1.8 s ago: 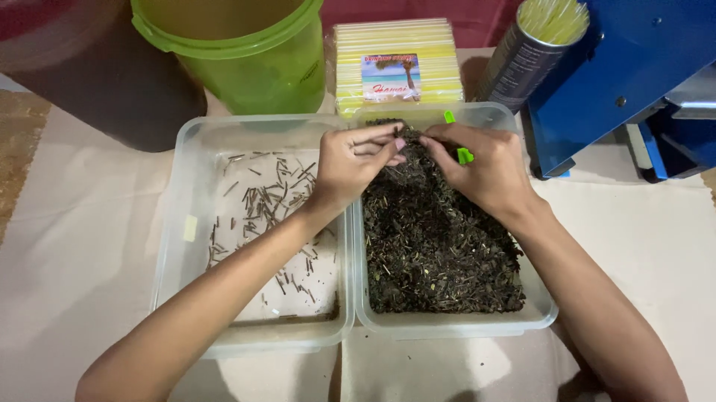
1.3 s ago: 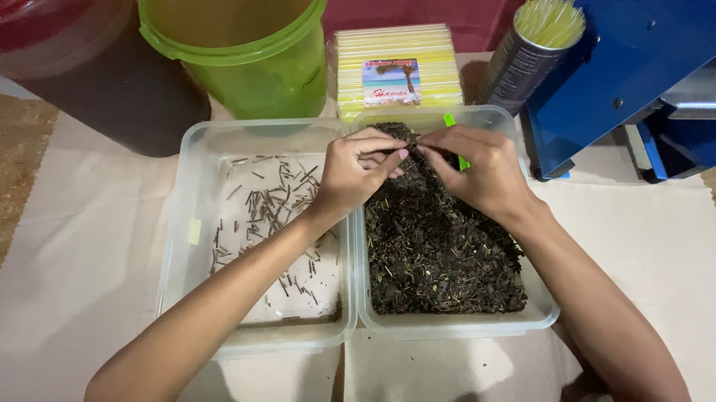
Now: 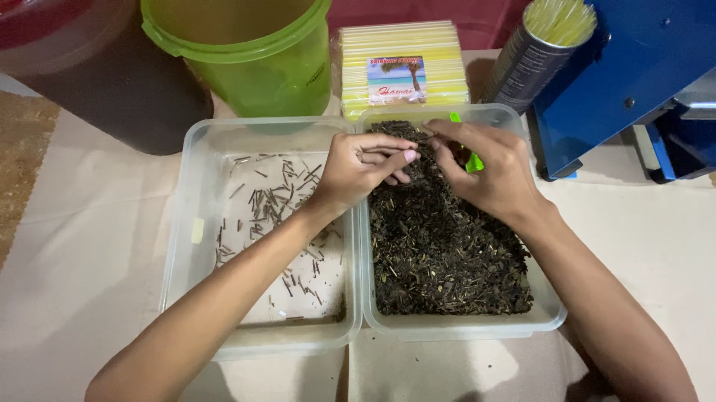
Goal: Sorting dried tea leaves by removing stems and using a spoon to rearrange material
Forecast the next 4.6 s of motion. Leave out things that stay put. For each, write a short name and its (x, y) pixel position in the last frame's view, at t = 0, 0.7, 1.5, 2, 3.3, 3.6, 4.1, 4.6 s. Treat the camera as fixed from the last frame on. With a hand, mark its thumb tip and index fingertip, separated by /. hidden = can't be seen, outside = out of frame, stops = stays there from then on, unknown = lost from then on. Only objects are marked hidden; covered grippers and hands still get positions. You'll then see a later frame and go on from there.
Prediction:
green plastic spoon: (472, 160) (472, 160) (472, 160) (472, 160) (460, 140) (452, 135) (475, 118) (471, 131)
right hand: (439, 142)/(425, 129) (429, 154)/(418, 151) (426, 160)/(415, 158) (424, 162)/(411, 155) (463, 163)/(464, 131) (461, 157)/(458, 135) (491, 134)/(484, 115) (467, 133)/(472, 116)

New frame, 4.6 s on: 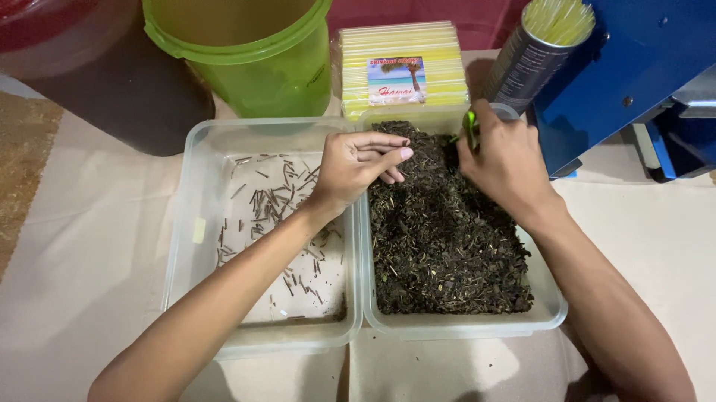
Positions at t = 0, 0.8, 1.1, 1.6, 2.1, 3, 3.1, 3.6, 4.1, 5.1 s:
green plastic spoon: (471, 131) (429, 144) (440, 145) (440, 153) (441, 152) (442, 152) (443, 152) (443, 152) (446, 145) (469, 111)
small bunch of tea stems: (406, 144) (397, 132) (399, 135) (412, 151) (406, 145) (407, 146) (407, 145) (409, 147) (402, 141) (401, 138)
left hand: (408, 156)/(406, 142) (403, 140)/(398, 132) (404, 143)/(401, 134) (416, 160)/(414, 149) (405, 154)/(408, 143) (408, 155)/(410, 143) (405, 152)/(408, 142) (405, 153)/(406, 147) (404, 146)/(403, 140) (400, 146)/(403, 137)
right hand: (467, 133)/(472, 116) (436, 140)/(434, 142) (447, 142)/(443, 132) (436, 158)/(441, 143) (443, 152)/(441, 138) (446, 146)/(440, 131) (450, 146)/(439, 131) (448, 144)/(443, 134) (454, 130)/(450, 114) (476, 119)/(476, 112)

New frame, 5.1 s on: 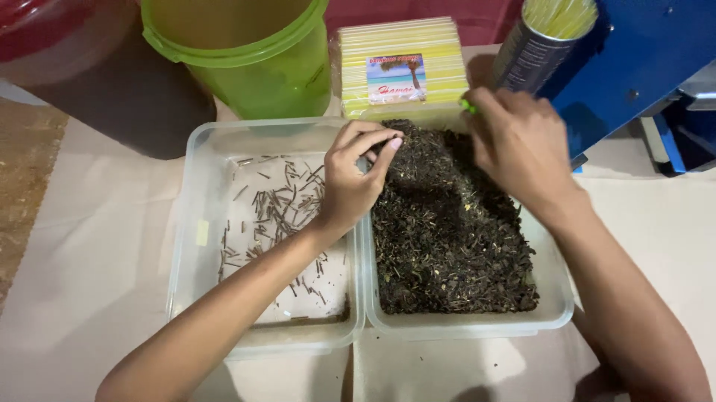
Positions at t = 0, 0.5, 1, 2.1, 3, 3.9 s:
green plastic spoon: (468, 107) (454, 161) (484, 199) (481, 126) (445, 145) (463, 154)
right hand: (475, 115)/(475, 108) (485, 189)/(451, 156) (495, 206)/(478, 194) (492, 103)/(488, 82) (459, 122)/(458, 114) (468, 131)/(454, 112)

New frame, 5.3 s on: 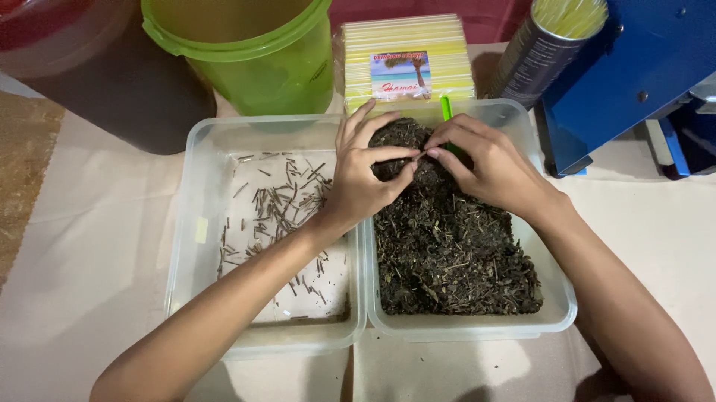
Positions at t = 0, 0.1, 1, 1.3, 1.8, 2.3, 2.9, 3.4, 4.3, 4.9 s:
green plastic spoon: (451, 140) (451, 140) (451, 140) (453, 146) (472, 141) (484, 132) (492, 116) (472, 126) (461, 124) (500, 143)
small bunch of tea stems: (418, 156) (420, 156) (421, 156) (412, 150) (411, 150) (407, 144) (404, 145) (401, 140) hidden hidden
left hand: (416, 164)/(416, 155) (420, 166)/(417, 156) (420, 160)/(421, 154) (413, 154)/(412, 150) (412, 154)/(410, 142) (409, 151)/(408, 141) (413, 150)/(402, 146) (406, 145)/(398, 144) (387, 135)/(383, 129) (392, 136)/(390, 131)
right hand: (431, 155)/(426, 147) (434, 152)/(430, 146) (427, 168)/(426, 166) (446, 133)/(456, 120) (470, 112)/(461, 98) (478, 132)/(471, 128) (487, 118)/(481, 110) (482, 111)/(471, 107) (472, 119)/(471, 111) (510, 122)/(509, 112)

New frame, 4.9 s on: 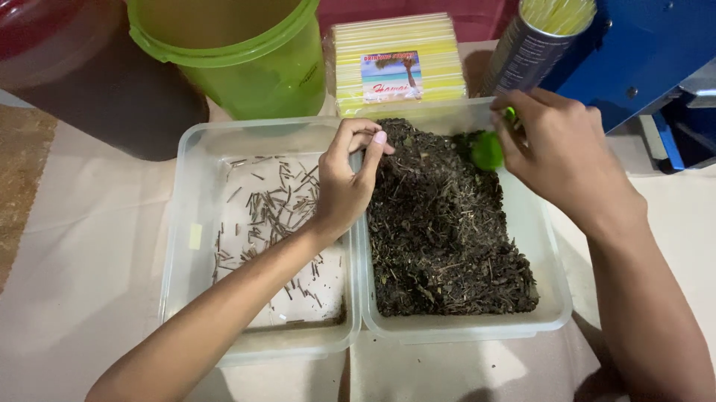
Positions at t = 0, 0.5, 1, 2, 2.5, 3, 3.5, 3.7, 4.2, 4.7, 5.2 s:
green plastic spoon: (492, 142) (479, 167) (469, 153) (481, 167) (485, 184) (487, 199) stops
thin brown tea stem: hidden hidden hidden hidden hidden (416, 200) (421, 145) (413, 148) stops
left hand: (383, 138)/(381, 133) (393, 147)/(387, 148) (397, 148)/(390, 150) (390, 146)/(395, 134) (393, 145)/(396, 129) (388, 139)/(396, 131) (388, 145)/(395, 135) (397, 149)/(404, 140) (399, 154)/(405, 144) (401, 159)/(405, 139) (403, 158)/(412, 146)
right hand: (501, 121)/(500, 110) (476, 144)/(478, 153) (473, 128)/(471, 135) (487, 139)/(506, 118) (456, 164)/(466, 148) (426, 208)/(411, 204) (424, 159)/(416, 136) (427, 157)/(418, 143) (422, 160)/(416, 148) (427, 150)/(415, 135) (426, 156)/(414, 150)

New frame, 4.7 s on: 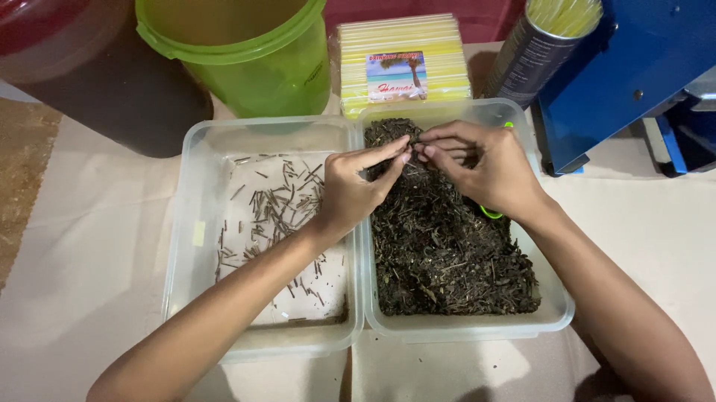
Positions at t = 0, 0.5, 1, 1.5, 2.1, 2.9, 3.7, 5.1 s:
thin brown tea stem: (416, 147) (415, 149) (415, 145) (421, 155) (414, 170) (415, 151) (415, 158) (316, 190)
left hand: (404, 159)/(410, 139) (407, 157)/(416, 146) (403, 150)/(412, 138) (399, 149)/(402, 136) (402, 148)/(409, 138) (404, 156)/(411, 148) (408, 165)/(416, 158) (310, 200)/(323, 185)
right hand: (430, 150)/(419, 135) (430, 156)/(418, 150) (431, 155)/(419, 145) (431, 162)/(421, 156) (424, 175)/(412, 169) (429, 157)/(418, 141) (426, 162)/(415, 150) (328, 193)/(315, 192)

